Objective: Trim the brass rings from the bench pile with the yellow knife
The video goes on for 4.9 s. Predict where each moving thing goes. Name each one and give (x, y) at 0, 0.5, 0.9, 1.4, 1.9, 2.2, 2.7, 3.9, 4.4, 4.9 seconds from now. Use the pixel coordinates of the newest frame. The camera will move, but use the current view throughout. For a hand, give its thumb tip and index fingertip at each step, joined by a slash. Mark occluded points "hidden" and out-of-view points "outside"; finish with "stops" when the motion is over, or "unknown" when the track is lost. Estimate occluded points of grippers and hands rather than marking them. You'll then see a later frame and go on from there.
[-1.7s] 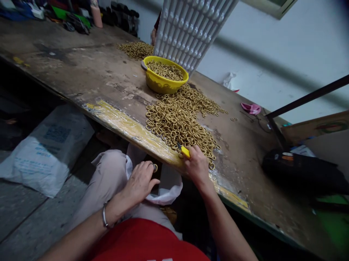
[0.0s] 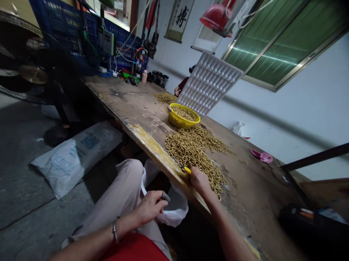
yellow utility knife: (188, 170) (182, 176) (179, 176) (179, 198) (187, 193) (187, 182) (189, 184) (176, 202) (193, 197) (194, 177)
brass ring: hidden (172, 186) (171, 185) (178, 187) (183, 204) (175, 189) (164, 187) hidden hidden hidden
brass ring: hidden hidden hidden hidden hidden hidden (175, 186) (173, 187) (170, 191) (169, 180)
left hand: (165, 203)/(166, 208) (168, 189)/(169, 187) (169, 187)/(168, 190) (178, 188)/(175, 192) (179, 204)/(175, 209) (174, 187)/(171, 190) (171, 190)/(171, 188) (172, 191)/(169, 194) (170, 191)/(164, 196) (168, 178)/(167, 184)
right hand: (194, 174)/(192, 175) (173, 179)/(174, 183) (171, 175)/(171, 180) (184, 204)/(178, 200) (192, 203)/(186, 198) (194, 191)/(189, 186) (181, 181)/(181, 188) (180, 205)/(175, 201) (196, 200)/(192, 197) (197, 181)/(196, 182)

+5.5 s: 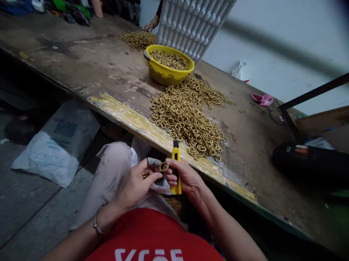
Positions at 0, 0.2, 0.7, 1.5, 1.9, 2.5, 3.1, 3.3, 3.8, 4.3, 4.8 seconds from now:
yellow utility knife: (176, 162) (174, 163) (169, 174) (195, 146) (189, 157) (184, 171) (186, 157) (182, 163) (179, 164) (179, 163) (177, 170)
brass ring: (164, 167) (162, 167) (163, 166) (152, 171) hidden hidden hidden hidden hidden hidden hidden
brass ring: hidden hidden hidden hidden (171, 162) (166, 170) (166, 184) (166, 176) (163, 174) (159, 171) (159, 168)
left hand: (160, 173)/(160, 169) (160, 172)/(160, 173) (164, 171)/(158, 174) (158, 161)/(157, 169) (167, 159)/(164, 162) (169, 174)/(165, 177) (165, 188)/(161, 191) (166, 183)/(160, 187) (163, 183)/(157, 184) (160, 180)/(155, 172) (157, 169)/(155, 173)
right hand: (166, 159)/(170, 168) (164, 160)/(167, 170) (175, 175)/(170, 175) (196, 150)/(196, 150) (177, 159)/(180, 165) (172, 170)/(169, 172) (186, 162)/(183, 166) (172, 165)/(168, 171) (165, 171)/(165, 175) (162, 170)/(162, 171) (162, 169)/(162, 172)

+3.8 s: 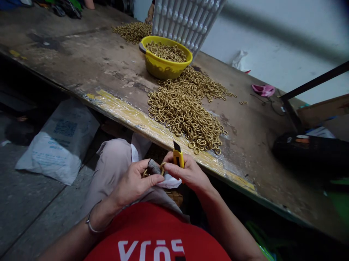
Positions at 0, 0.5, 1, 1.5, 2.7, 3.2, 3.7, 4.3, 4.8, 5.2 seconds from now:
yellow utility knife: (178, 158) (178, 157) (177, 164) (179, 165) (190, 153) (190, 145) (174, 161) (168, 172) (203, 150) (203, 149)
brass ring: (162, 169) (158, 166) (158, 163) (158, 164) (161, 186) hidden hidden hidden hidden hidden
left hand: (162, 177)/(157, 178) (159, 174)/(154, 167) (156, 164)/(155, 167) (162, 169)/(160, 172) (160, 189)/(154, 190) (156, 161)/(156, 168) (160, 170)/(159, 167) (160, 169)/(157, 172) (159, 174)/(158, 178) (158, 165)/(160, 167)
right hand: (164, 166)/(164, 170) (161, 164)/(162, 166) (161, 163)/(161, 167) (163, 165)/(162, 171) (194, 158)/(188, 156) (190, 150)/(190, 151) (163, 161)/(167, 166) (172, 173)/(168, 173) (198, 151)/(201, 153) (191, 150)/(194, 157)

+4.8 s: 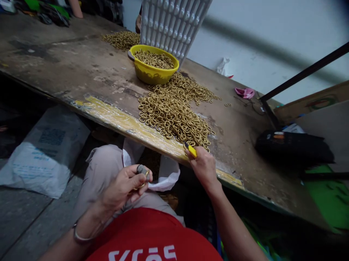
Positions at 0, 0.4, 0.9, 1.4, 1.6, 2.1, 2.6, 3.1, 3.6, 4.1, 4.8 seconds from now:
yellow utility knife: (192, 151) (192, 150) (168, 166) (159, 176) (167, 163) (190, 144) (200, 139) (165, 157) (160, 160) (155, 172) (162, 160)
brass ring: hidden (182, 152) (150, 169) (149, 170) (149, 177) (143, 169) hidden hidden hidden hidden hidden
brass ring: hidden hidden hidden hidden hidden hidden (185, 146) (147, 164) (144, 165) (145, 163) (146, 172)
left hand: (149, 176)/(148, 181) (148, 167)/(150, 170) (152, 176)/(154, 177) (151, 176)/(146, 183) (150, 184)/(143, 191) (143, 167)/(143, 168) (150, 169)/(150, 169) (150, 171)/(145, 163) (145, 172)/(143, 172) (144, 168)/(144, 172) (146, 177)/(142, 182)
right hand: (188, 152)/(190, 154) (181, 151)/(183, 158) (155, 166)/(154, 174) (164, 176)/(158, 178) (177, 165)/(173, 166) (192, 147)/(191, 147) (186, 140)/(187, 144) (152, 160)/(156, 164) (147, 161)/(153, 167) (158, 174)/(153, 174) (172, 162)/(167, 161)

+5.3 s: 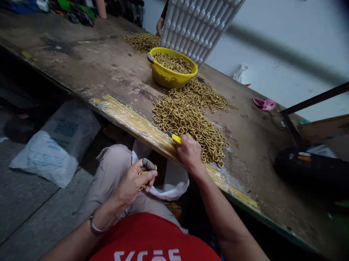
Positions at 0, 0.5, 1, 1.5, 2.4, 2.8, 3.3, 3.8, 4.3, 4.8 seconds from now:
yellow utility knife: (176, 138) (193, 148) (178, 170) (166, 174) (187, 144) (184, 161) (169, 177) (169, 171) (169, 137) (173, 159)
brass ring: hidden (173, 149) (159, 172) (159, 169) hidden hidden hidden hidden hidden hidden
brass ring: hidden hidden hidden hidden hidden (168, 164) (161, 168) (161, 170) (155, 172) hidden
left hand: (158, 172)/(152, 171) (158, 171)/(154, 175) (160, 178)/(161, 178) (161, 175)/(156, 180) (156, 171)/(154, 172) (164, 174)/(163, 169) (161, 174)/(161, 174) (160, 176)/(159, 181) (156, 173)/(154, 170) (154, 168)/(155, 167)
right hand: (181, 143)/(179, 142) (178, 149)/(178, 153) (164, 170)/(163, 173) (172, 174)/(165, 172) (184, 146)/(184, 150) (172, 161)/(174, 165) (172, 177)/(168, 180) (179, 172)/(174, 170) (171, 141)/(173, 142) (159, 161)/(159, 167)

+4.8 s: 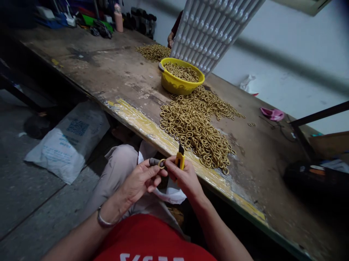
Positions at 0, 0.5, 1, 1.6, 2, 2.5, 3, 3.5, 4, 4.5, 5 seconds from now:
yellow utility knife: (180, 160) (170, 176) (188, 155) (185, 147) (181, 174) (174, 182) (188, 146) (188, 159) (176, 182) (195, 159) (188, 141)
brass ring: (162, 164) (164, 169) (163, 171) (154, 170) hidden hidden hidden hidden hidden hidden hidden
brass ring: hidden hidden hidden (178, 145) (167, 174) (168, 176) (166, 175) hidden hidden hidden hidden
brass ring: hidden hidden hidden hidden hidden hidden hidden (170, 163) (167, 177) (167, 183) (160, 172)
left hand: (161, 166)/(162, 167) (166, 175)/(162, 178) (162, 171)/(157, 177) (157, 161)/(161, 163) (167, 177)/(166, 180) (170, 182)/(165, 188) (168, 175)/(162, 179) (163, 168)/(161, 169) (169, 183)/(164, 184) (169, 186)/(162, 190) (162, 173)/(160, 172)
right hand: (166, 161)/(166, 167) (173, 177)/(166, 177) (192, 160)/(187, 158) (181, 148)/(182, 152) (172, 175)/(171, 178) (178, 182)/(171, 181) (191, 150)/(190, 149) (177, 161)/(179, 168) (177, 183)/(170, 181) (197, 164)/(193, 162) (188, 145)/(188, 148)

